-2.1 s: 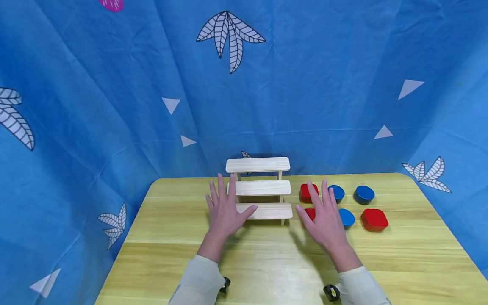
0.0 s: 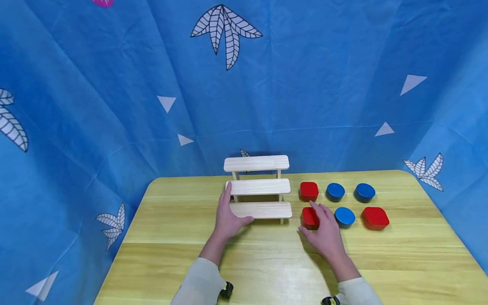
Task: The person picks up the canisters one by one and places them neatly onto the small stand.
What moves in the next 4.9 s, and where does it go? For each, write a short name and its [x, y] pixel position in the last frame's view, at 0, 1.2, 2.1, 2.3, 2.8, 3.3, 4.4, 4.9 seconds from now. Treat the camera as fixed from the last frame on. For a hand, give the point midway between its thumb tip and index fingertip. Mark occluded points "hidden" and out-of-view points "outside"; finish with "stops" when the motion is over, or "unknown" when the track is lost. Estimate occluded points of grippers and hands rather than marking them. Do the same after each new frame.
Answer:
red square canister: [310, 218] [310, 218] [311, 217] [310, 217] [311, 217] [311, 214] [309, 204] [305, 200]
right hand: [306, 214] [308, 215] [309, 215] [309, 215] [309, 214] [310, 211] [307, 202] [304, 198]

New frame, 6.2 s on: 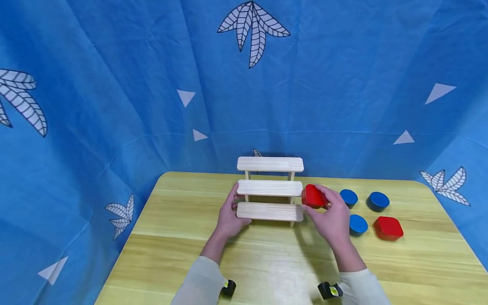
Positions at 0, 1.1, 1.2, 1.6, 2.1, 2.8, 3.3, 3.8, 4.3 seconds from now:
red square canister: [313, 197] [302, 189] [301, 189] [298, 185] [292, 182] [286, 176] [281, 173] [275, 171] [271, 170]
right hand: [310, 195] [299, 187] [298, 187] [295, 184] [289, 182] [282, 176] [277, 173] [272, 171] [267, 169]

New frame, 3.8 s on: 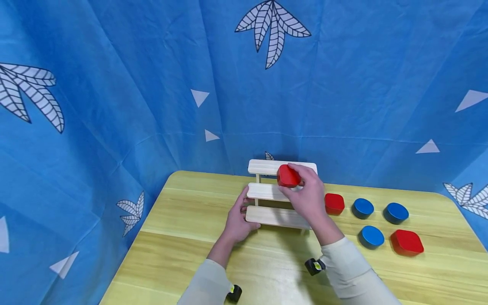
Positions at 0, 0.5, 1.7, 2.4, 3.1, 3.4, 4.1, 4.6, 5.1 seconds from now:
red square canister: [288, 176] [283, 174] [272, 169] [268, 165] [266, 163] stops
right hand: [284, 175] [279, 173] [268, 168] [264, 165] [264, 162] [264, 161] [264, 162] [266, 161] [269, 163]

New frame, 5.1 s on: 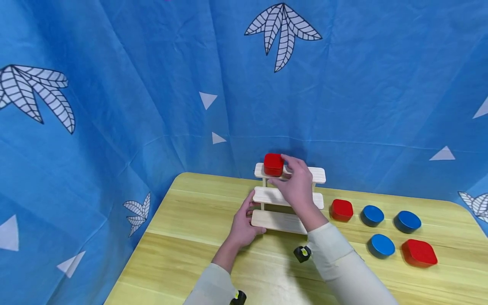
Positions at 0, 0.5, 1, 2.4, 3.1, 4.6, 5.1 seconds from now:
right hand: [276, 166] [282, 169] [286, 172] [304, 178] [314, 180] [326, 190] [331, 192]

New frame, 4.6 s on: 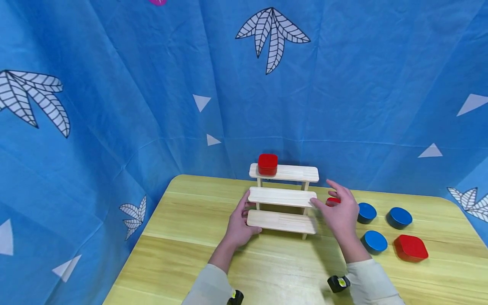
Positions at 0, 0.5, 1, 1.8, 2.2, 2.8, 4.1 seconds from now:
right hand: [320, 188] [324, 190] [329, 191] [335, 199] [336, 201] [332, 204] [329, 207]

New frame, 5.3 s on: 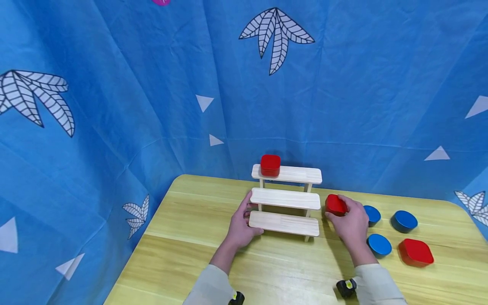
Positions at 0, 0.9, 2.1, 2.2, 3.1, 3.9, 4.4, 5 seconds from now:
red square canister: [336, 205] [337, 196] [336, 188] [336, 187] [333, 180] [321, 173] [313, 172] [307, 170]
right hand: [334, 204] [334, 194] [334, 186] [334, 185] [331, 178] [319, 172] [310, 171] [304, 169]

